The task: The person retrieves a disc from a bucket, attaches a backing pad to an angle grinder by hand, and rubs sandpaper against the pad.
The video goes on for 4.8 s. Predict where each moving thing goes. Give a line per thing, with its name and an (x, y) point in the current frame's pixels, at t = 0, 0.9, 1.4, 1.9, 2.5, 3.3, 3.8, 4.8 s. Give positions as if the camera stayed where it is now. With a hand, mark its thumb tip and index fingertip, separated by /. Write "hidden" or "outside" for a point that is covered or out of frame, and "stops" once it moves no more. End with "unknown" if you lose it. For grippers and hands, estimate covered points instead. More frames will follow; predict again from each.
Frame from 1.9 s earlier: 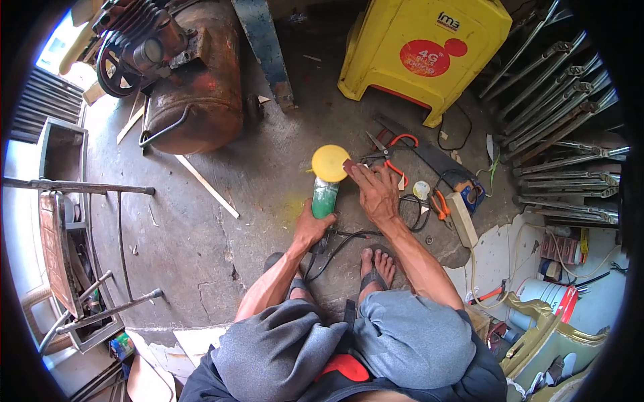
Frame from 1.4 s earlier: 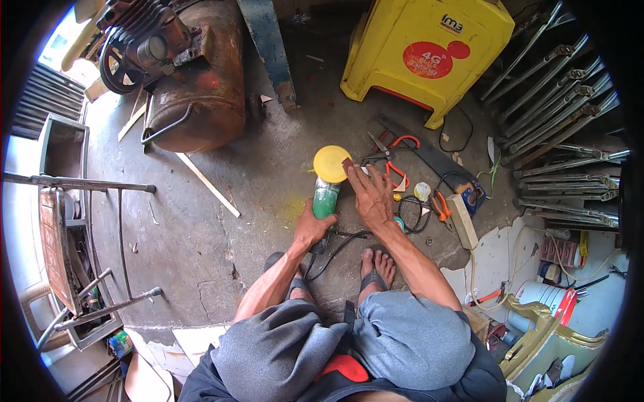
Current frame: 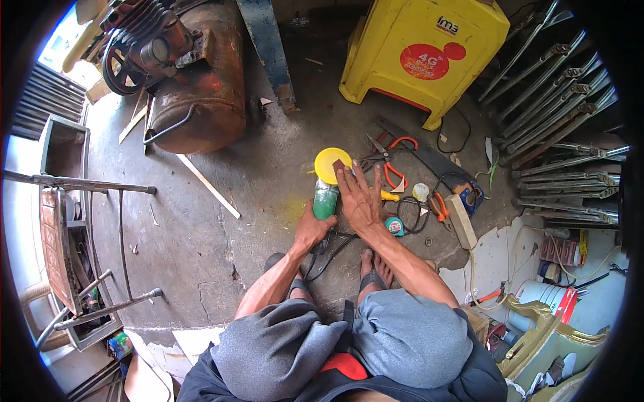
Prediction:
reddish-brown sandpaper piece: (339, 167) (338, 167) (341, 169) (342, 170) (343, 171) (352, 168) (360, 162) (433, 226)

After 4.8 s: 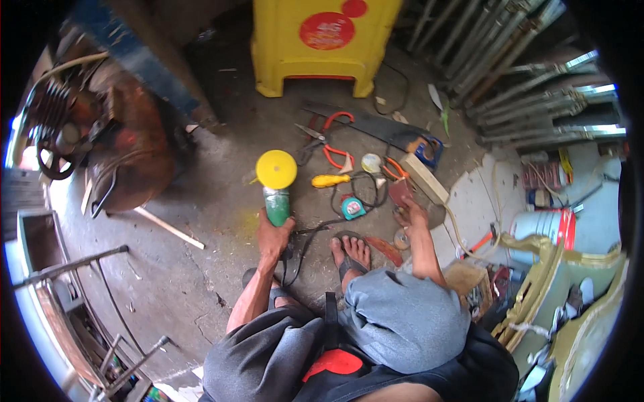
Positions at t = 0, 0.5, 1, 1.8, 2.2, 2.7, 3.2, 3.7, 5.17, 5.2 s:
green angle grinder with yellow pad: (277, 201) (284, 198) (286, 197) (288, 196) (297, 194) (279, 197) (279, 204) (289, 213) (282, 210) (284, 211)
white sandpaper piece: hidden (308, 145) (290, 174) (295, 170) (308, 165) (351, 102) (351, 102) (361, 101) (296, 159) (300, 156)
right hand: (412, 201)/(415, 194) (327, 168)/(314, 151) (310, 188)/(292, 168) (304, 187)/(297, 166) (314, 183)/(300, 162) (347, 154)/(344, 134) (346, 166)/(349, 158) (350, 115)/(354, 98) (305, 165)/(300, 166) (309, 164)/(304, 164)

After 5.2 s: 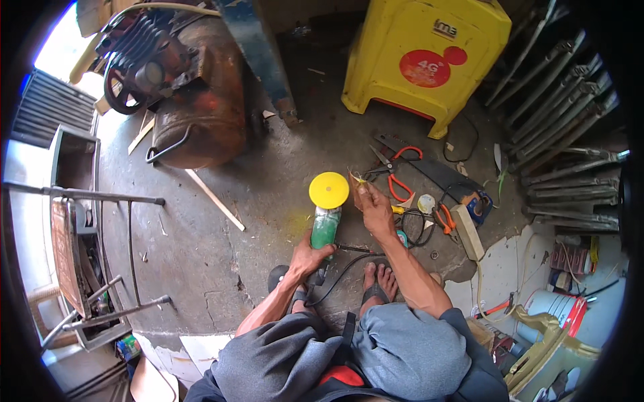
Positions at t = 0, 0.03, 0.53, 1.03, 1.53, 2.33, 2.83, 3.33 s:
green angle grinder with yellow pad: (326, 222) (328, 223) (308, 201) (318, 197) (319, 186) (307, 187) (314, 181) (300, 180)
white sandpaper piece: (357, 179) (362, 178) (499, 345) hidden hidden hidden hidden hidden
left hand: (332, 248)/(317, 232) (333, 248)/(318, 231) (319, 221)/(313, 212) (326, 213)/(318, 203) (328, 205)/(323, 198) (319, 204)/(315, 201) (320, 198)/(310, 192) (309, 200)/(294, 191)
right hand: (362, 187)/(356, 186) (366, 187)/(360, 186) (493, 337)/(495, 334) (423, 301)/(435, 294) (318, 260)/(333, 225) (328, 261)/(335, 233) (420, 296)/(426, 284) (494, 288)/(498, 283)

